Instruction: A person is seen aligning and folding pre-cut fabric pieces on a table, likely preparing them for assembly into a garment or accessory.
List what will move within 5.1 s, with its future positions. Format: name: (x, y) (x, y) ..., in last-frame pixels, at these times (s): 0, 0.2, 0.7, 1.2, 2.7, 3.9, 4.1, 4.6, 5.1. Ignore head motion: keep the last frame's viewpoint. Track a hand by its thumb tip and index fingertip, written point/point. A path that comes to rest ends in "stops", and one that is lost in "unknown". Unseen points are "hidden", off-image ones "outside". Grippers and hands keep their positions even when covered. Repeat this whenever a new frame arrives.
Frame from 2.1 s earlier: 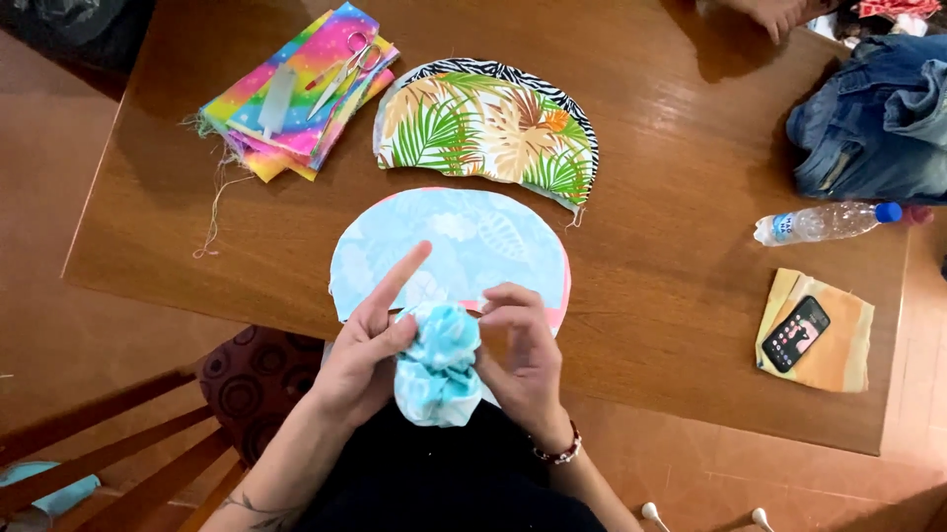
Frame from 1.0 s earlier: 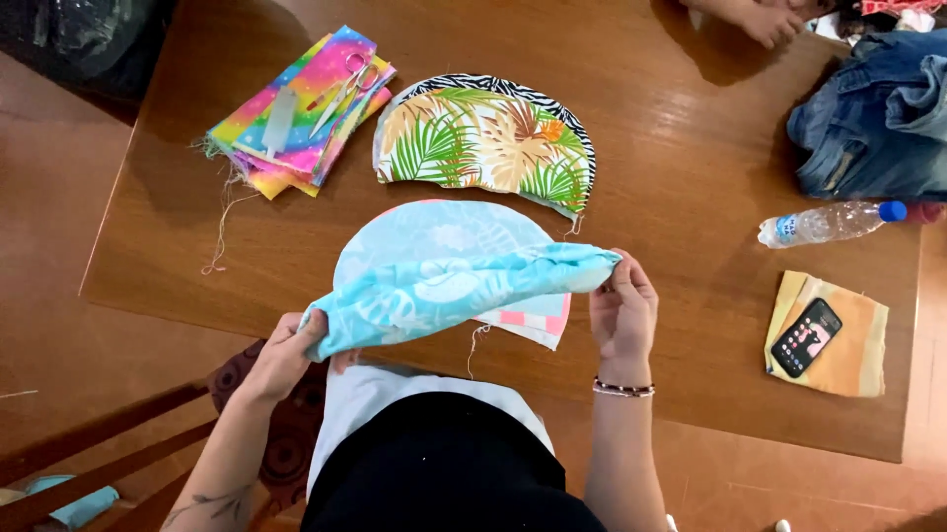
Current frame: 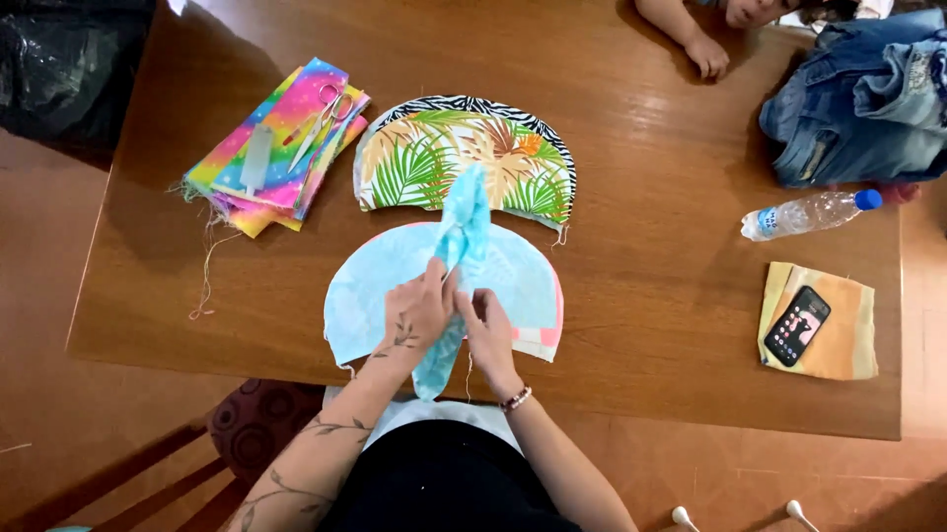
turquoise leaf-print sewn fabric piece: (457, 273) (465, 280) (471, 310) (509, 283) (414, 282) (434, 277) (457, 274) (463, 307) (477, 325)
left hand: (455, 273)/(438, 286) (425, 253)/(424, 270) (434, 247)/(432, 256) (491, 321)/(479, 307) (351, 264)/(346, 271) (423, 296)/(401, 266) (457, 316)/(457, 312) (447, 289)/(461, 299) (476, 300)/(475, 296)
right hand: (458, 292)/(464, 302) (513, 278)/(512, 277) (524, 264)/(496, 252) (543, 275)/(501, 261) (474, 356)/(475, 324) (480, 312)/(475, 361) (507, 288)/(491, 334) (482, 285)/(487, 288) (519, 289)/(518, 289)

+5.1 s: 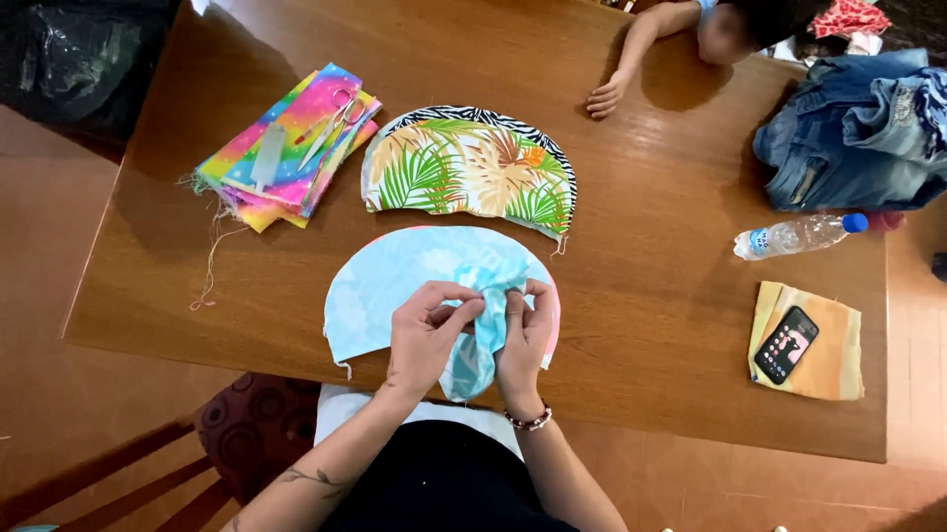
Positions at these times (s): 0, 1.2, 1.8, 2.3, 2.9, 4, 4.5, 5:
turquoise leaf-print sewn fabric piece: (479, 325) (462, 337) (475, 366) (475, 357) (482, 337) (512, 334) (511, 310) (514, 313)
left hand: (480, 299)/(479, 295) (402, 291)/(405, 286) (457, 330)/(451, 319) (449, 323)/(467, 322) (465, 302)/(463, 293) (475, 330)/(469, 320) (495, 318)/(479, 310) (499, 307)/(498, 308)
right hand: (521, 292)/(519, 292) (486, 325)/(506, 330) (465, 321)/(480, 311) (496, 279)/(496, 288) (470, 281)/(465, 289) (575, 247)/(566, 288) (532, 231)/(550, 215) (502, 298)/(512, 290)

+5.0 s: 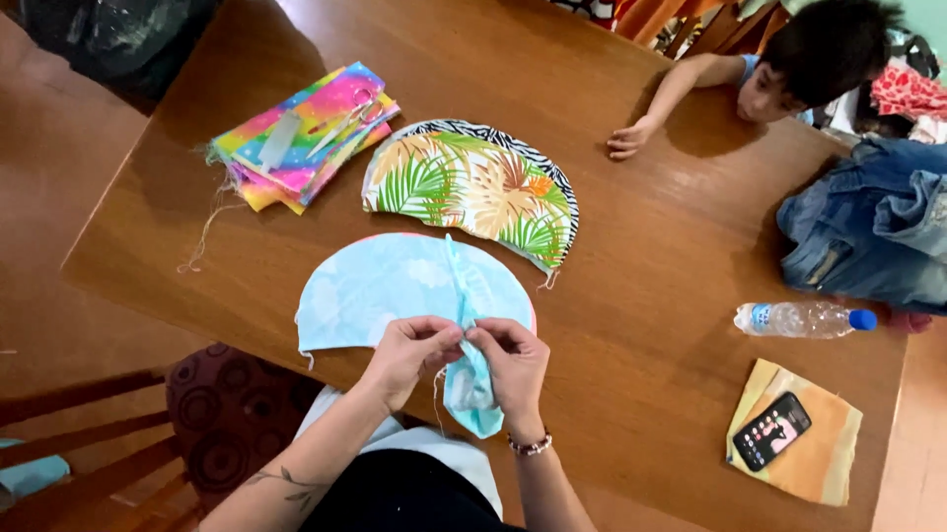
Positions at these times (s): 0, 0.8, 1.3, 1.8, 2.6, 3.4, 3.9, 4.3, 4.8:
turquoise leaf-print sewn fabric piece: (472, 343) (502, 348) (486, 422) (501, 425) (467, 358) (391, 379) (379, 332) (378, 384) (439, 353)
left hand: (459, 333)/(460, 333) (480, 363)/(481, 365) (477, 436)/(462, 417) (503, 463)/(492, 446) (408, 358)/(398, 358) (372, 350)/(375, 324) (362, 347)/(363, 342) (380, 351)/(380, 362) (387, 340)/(393, 332)
right hand: (461, 325)/(473, 319) (498, 357)/(499, 359) (492, 419)/(493, 417) (521, 450)/(506, 451) (523, 325)/(516, 323) (442, 346)/(431, 345) (458, 346)/(435, 342) (388, 351)/(383, 338) (469, 321)/(475, 316)

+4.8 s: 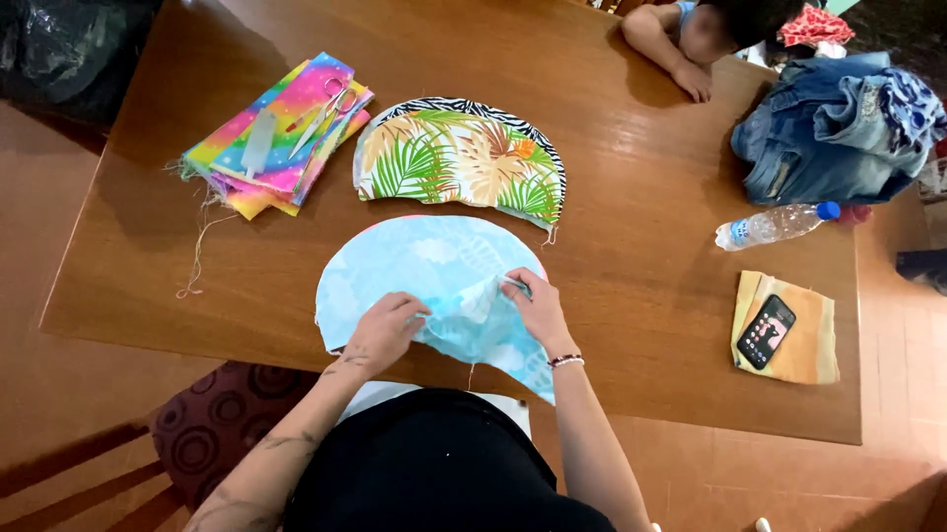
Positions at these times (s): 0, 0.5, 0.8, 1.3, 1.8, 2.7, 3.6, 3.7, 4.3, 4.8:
turquoise leaf-print sewn fabric piece: (476, 322) (492, 339) (504, 343) (498, 304) (499, 294) (499, 314) (457, 316) (455, 323) (449, 323) (448, 327)
left hand: (422, 322)/(427, 313) (455, 344)/(466, 349) (462, 361)/(465, 362) (470, 311)/(479, 307) (489, 318)/(480, 301) (421, 299)/(427, 305) (421, 291)/(403, 288) (431, 289)/(409, 291) (437, 286)/(435, 282) (440, 290)/(443, 282)
right hand: (500, 286)/(502, 281) (506, 294)/(517, 289) (462, 340)/(494, 384) (499, 307)/(503, 326) (548, 284)/(514, 265) (586, 298)/(562, 307) (510, 300)/(531, 275) (469, 294)/(479, 263) (447, 285)/(447, 269) (455, 293)/(453, 288)

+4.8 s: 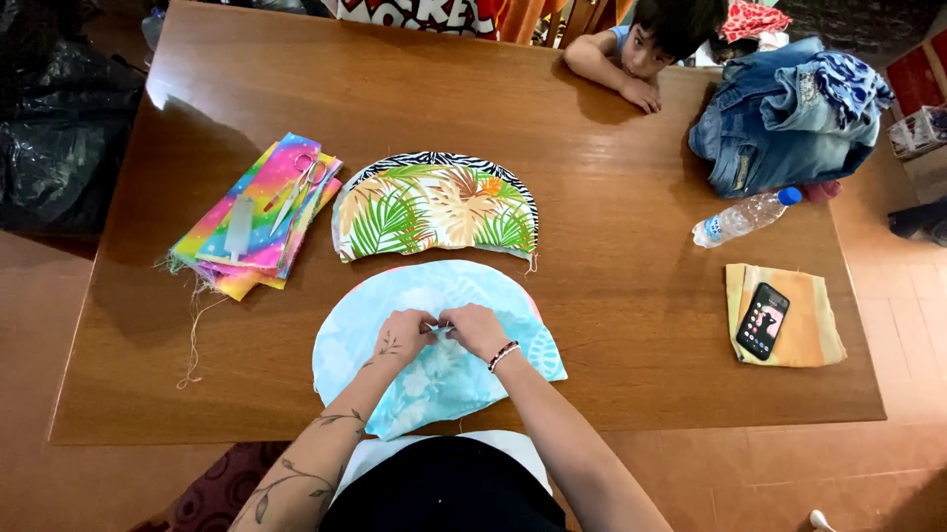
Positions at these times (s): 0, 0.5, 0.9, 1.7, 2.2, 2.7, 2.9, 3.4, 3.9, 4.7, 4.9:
turquoise leaf-print sewn fabric piece: (448, 369) (449, 374) (449, 380) (445, 375) (442, 368) (456, 363) (464, 357) (453, 381) (451, 372) (441, 362) (437, 358)
left hand: (435, 334)/(437, 325) (432, 341)/(433, 340) (436, 351)/(440, 348) (437, 354)/(425, 357) (427, 348)/(428, 341) (417, 375)/(409, 362) (426, 392)/(411, 386) (409, 371)/(394, 367) (402, 361)/(385, 366) (396, 363)/(379, 368) (393, 367)/(386, 344)
right hand: (450, 334)/(447, 330) (450, 342)/(451, 340) (452, 352)/(454, 344) (444, 351)/(436, 341) (444, 338)/(442, 337) (459, 315)/(457, 321) (470, 305)/(469, 306) (432, 351)/(430, 320) (449, 324)/(438, 332) (436, 355)/(424, 358) (434, 346)/(431, 366)

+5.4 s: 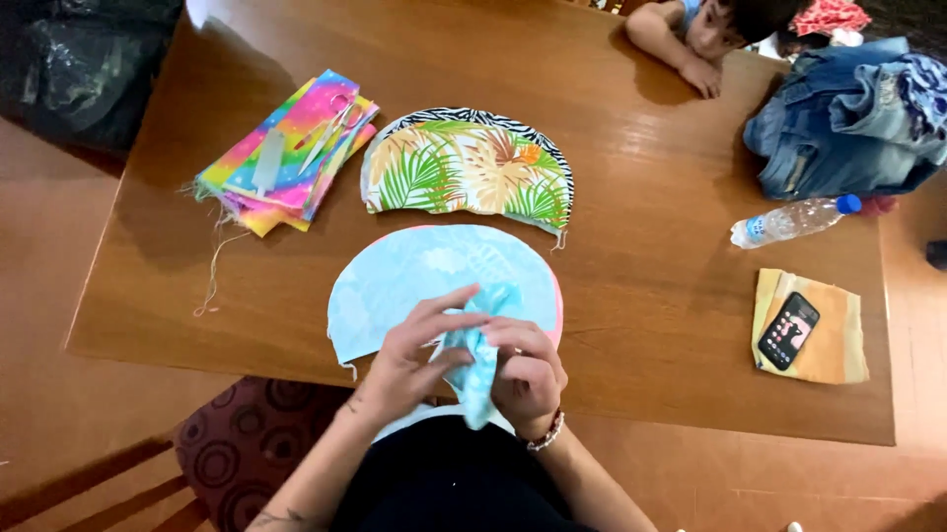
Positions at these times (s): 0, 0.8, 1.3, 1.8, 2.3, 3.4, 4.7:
turquoise leaf-print sewn fabric piece: (478, 352) (433, 360) (466, 361) (478, 314) (460, 263) (426, 291) (494, 280)
left hand: (478, 354)/(486, 315) (443, 338)/(432, 341) (414, 302)/(445, 311) (459, 314)/(448, 315) (439, 244)/(422, 250) (388, 265)/(372, 256) (472, 309)/(485, 301)
right hand: (500, 336)/(500, 376) (461, 347)/(453, 321) (541, 329)/(526, 341) (532, 317)/(560, 277) (448, 334)/(475, 295) (440, 339)/(445, 298) (518, 312)/(518, 291)

